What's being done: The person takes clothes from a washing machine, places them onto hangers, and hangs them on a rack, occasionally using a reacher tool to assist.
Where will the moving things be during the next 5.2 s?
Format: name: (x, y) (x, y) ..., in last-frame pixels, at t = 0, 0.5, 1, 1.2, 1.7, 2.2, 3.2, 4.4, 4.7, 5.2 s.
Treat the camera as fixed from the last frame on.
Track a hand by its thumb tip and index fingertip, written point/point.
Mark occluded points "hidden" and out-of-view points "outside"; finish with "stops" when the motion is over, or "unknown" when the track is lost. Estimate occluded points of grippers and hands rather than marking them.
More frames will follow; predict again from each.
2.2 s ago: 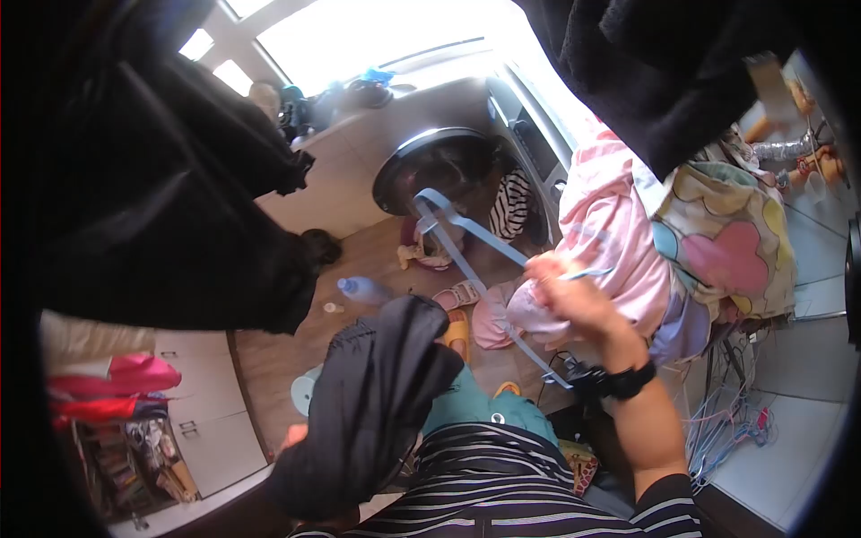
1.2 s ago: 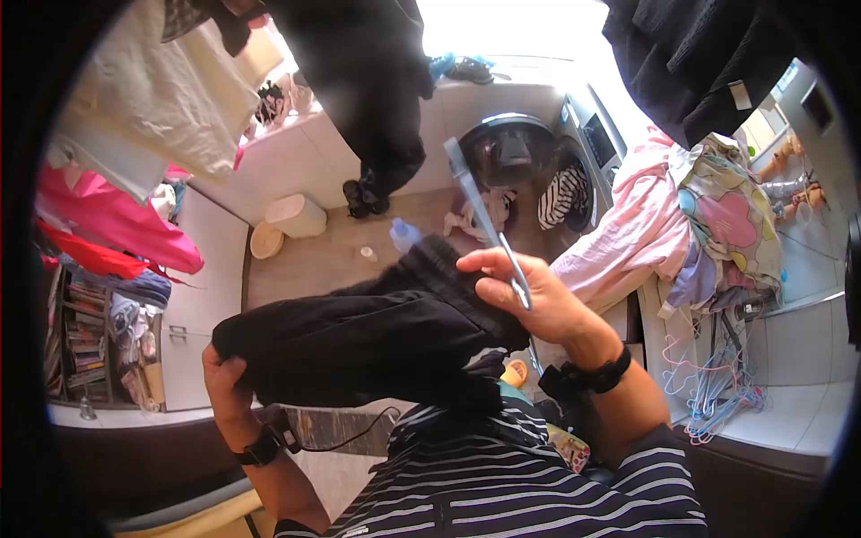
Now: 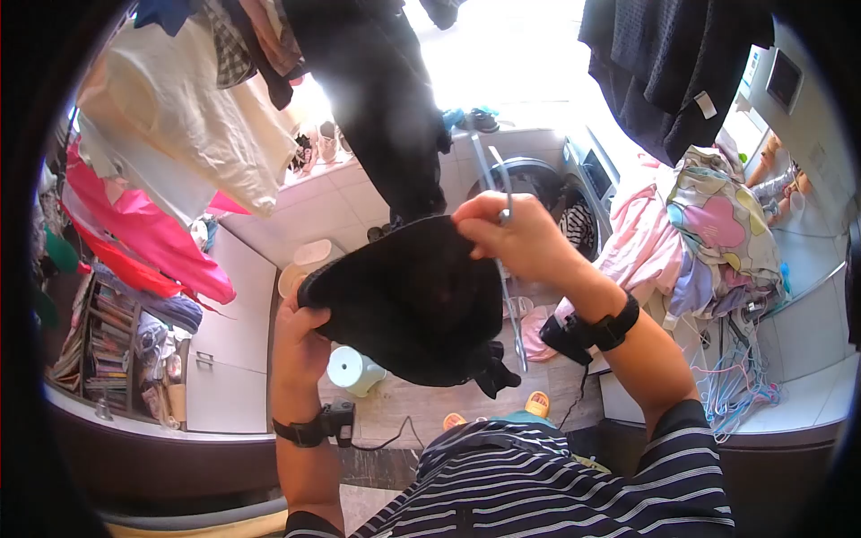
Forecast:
black trousers: (410, 303) (466, 305) (499, 318) (484, 309) (450, 308) (441, 282) (434, 305) (514, 283) (513, 336) (427, 271)
light blue hanger: (503, 235) (573, 223) (582, 236) (571, 242) (666, 262) (529, 242) (512, 261) (514, 199) (475, 222) (372, 212)
left hand: (333, 309)/(337, 276) (404, 319)/(393, 267) (446, 307)/(448, 301) (433, 263)/(447, 262) (415, 195)/(462, 194) (371, 186)/(406, 182) (346, 249)/(348, 243) (416, 280)/(386, 233) (455, 221)/(441, 173) (311, 199)/(316, 177)
right hand: (464, 228)/(460, 225) (540, 225)/(534, 218) (555, 245)/(545, 231) (554, 255)/(542, 232) (729, 256)/(695, 210) (582, 301)/(546, 289) (502, 278)/(505, 279) (510, 179)/(500, 187) (469, 239)/(457, 216) (470, 337)/(441, 243)

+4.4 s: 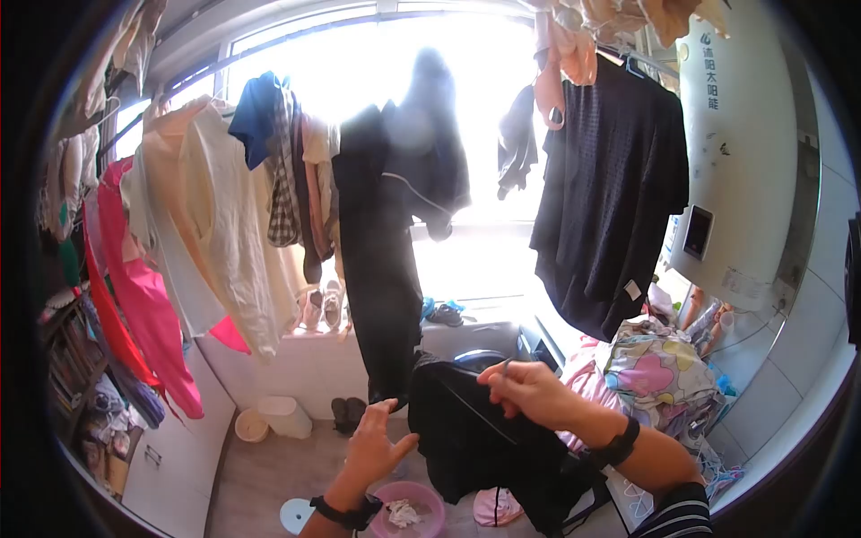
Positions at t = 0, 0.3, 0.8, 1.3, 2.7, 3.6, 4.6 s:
black trousers: (484, 444) (485, 477) (425, 434) (309, 317) (153, 303) stops
light blue hanger: (491, 390) (470, 403) (415, 393) (223, 268) hidden hidden hidden
pink hanger: (647, 456) (647, 456) (647, 456) (647, 456) (647, 456) (647, 456) (704, 392)
left hand: (418, 439)/(397, 406) (456, 402)/(450, 374) (374, 378)/(381, 366) (181, 208)/(175, 192) outside (448, 523)/(445, 516) (506, 452)/(506, 446)
right hand: (490, 379)/(482, 383) (470, 411)/(459, 399) (485, 444)/(474, 409) (354, 192)/(369, 181) (237, 109)/(259, 130) (644, 464)/(652, 459) (696, 446)/(698, 443)

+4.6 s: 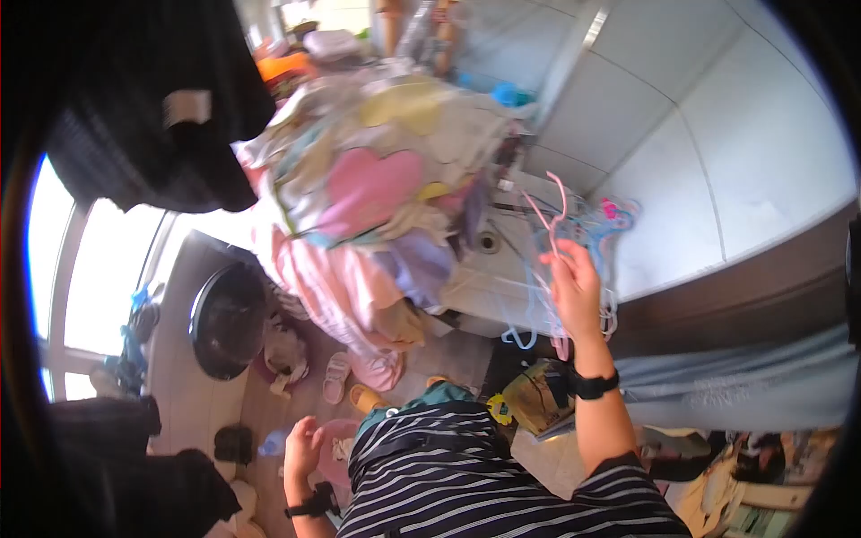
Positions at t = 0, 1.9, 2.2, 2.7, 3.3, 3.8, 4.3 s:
pink hanger: (554, 242) (388, 386) (411, 408) (343, 423) outside outside outside
black-and-white striped shirt: hidden (304, 338) (286, 415) outside outside outside outside
left hand: (321, 432)/(313, 420) (274, 371)/(280, 358) (259, 438)/(271, 423) outside outside outside outside
right hand: (556, 261)/(555, 247) (398, 427)/(404, 431) (436, 409)/(447, 413) (381, 434)/(381, 432) outside outside outside

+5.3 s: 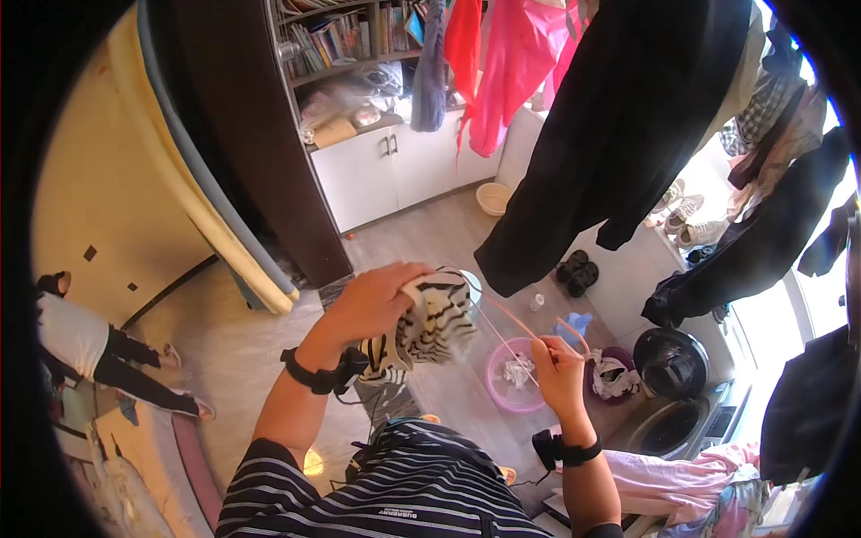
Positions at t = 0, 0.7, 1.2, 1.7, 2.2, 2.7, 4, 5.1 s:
pink hanger: (527, 336) (457, 332) (376, 251) (405, 304) (420, 339) (371, 321) (293, 255) (406, 152)
black-and-white striped shirt: (428, 323) (382, 334) (369, 346) (396, 356) (421, 399) (351, 397) (307, 283) (398, 157)
left hand: (407, 289)/(423, 269) (377, 295)/(372, 299) (313, 272)/(325, 274) (303, 320)/(312, 320) (341, 368)/(350, 362) (269, 334)/(270, 325) (256, 236)/(251, 235) (357, 146)/(363, 134)
right hand: (538, 345)/(539, 349) (504, 363)/(495, 374) (424, 311)/(428, 339) (474, 310)/(489, 340) (487, 336)/(504, 361) (395, 379)/(400, 406) (345, 266)/(352, 267) (396, 155)/(400, 158)

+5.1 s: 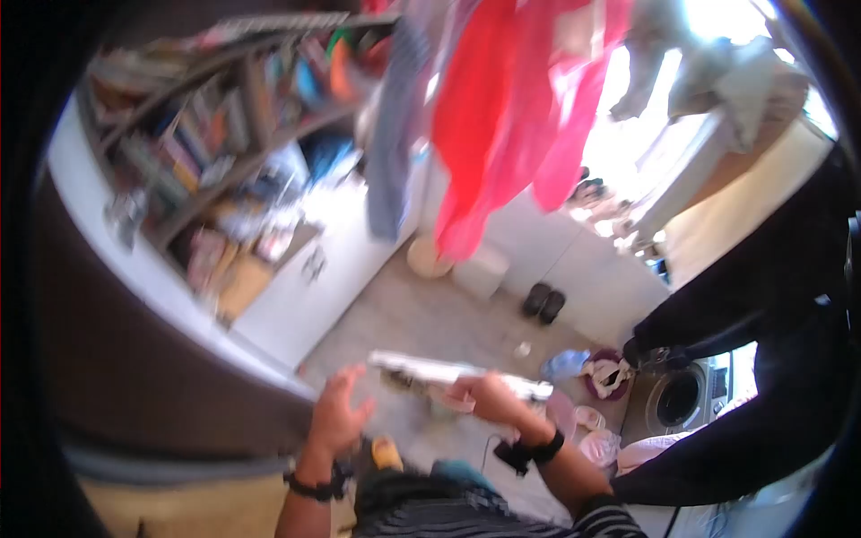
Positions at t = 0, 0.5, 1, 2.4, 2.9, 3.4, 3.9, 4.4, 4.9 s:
pink hanger: (457, 383) (480, 370) (509, 295) hidden hidden hidden hidden hidden hidden
black-and-white striped shirt: (437, 383) (442, 395) (457, 345) hidden (317, 95) (358, 190) stops
left hand: (375, 404)/(364, 373) (450, 351)/(447, 345) (468, 264)/(462, 258) unknown
right hand: (451, 399)/(452, 394) (530, 408)/(535, 392) (560, 420)/(561, 422) unknown

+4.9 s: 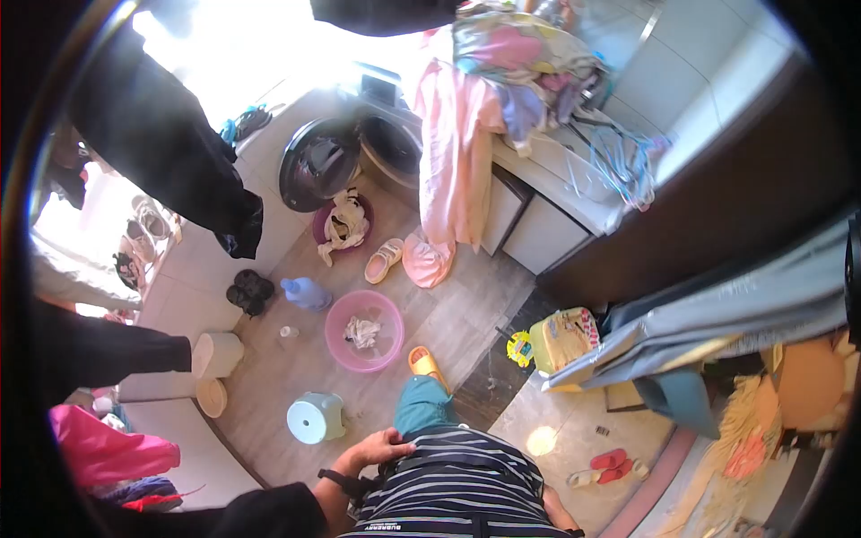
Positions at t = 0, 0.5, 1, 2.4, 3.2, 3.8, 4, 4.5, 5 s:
black shirt with gold pattern: hidden hidden hidden (405, 152) (360, 190) (386, 174) (435, 171) (424, 206) (449, 207)
light blue hanger: (587, 175) (587, 175) (587, 175) (587, 175) (587, 175) (587, 175) (587, 175) (579, 162) (588, 144)
left hand: (412, 448)/(399, 444) (394, 330)/(389, 343) (362, 276)/(364, 284) (346, 277)/(348, 281) (354, 185)/(363, 186) (358, 173)/(368, 175) (407, 167)/(392, 172) (398, 191)/(377, 192) (406, 199)/(390, 198)
right hand: (533, 480)/(523, 478) (534, 343)/(530, 355) (446, 202)/(459, 207) (398, 155)/(404, 156) (347, 152)/(344, 150) (459, 186)/(452, 182) (525, 171)/(519, 164) (579, 137)/(585, 142) (578, 130)/(581, 131)

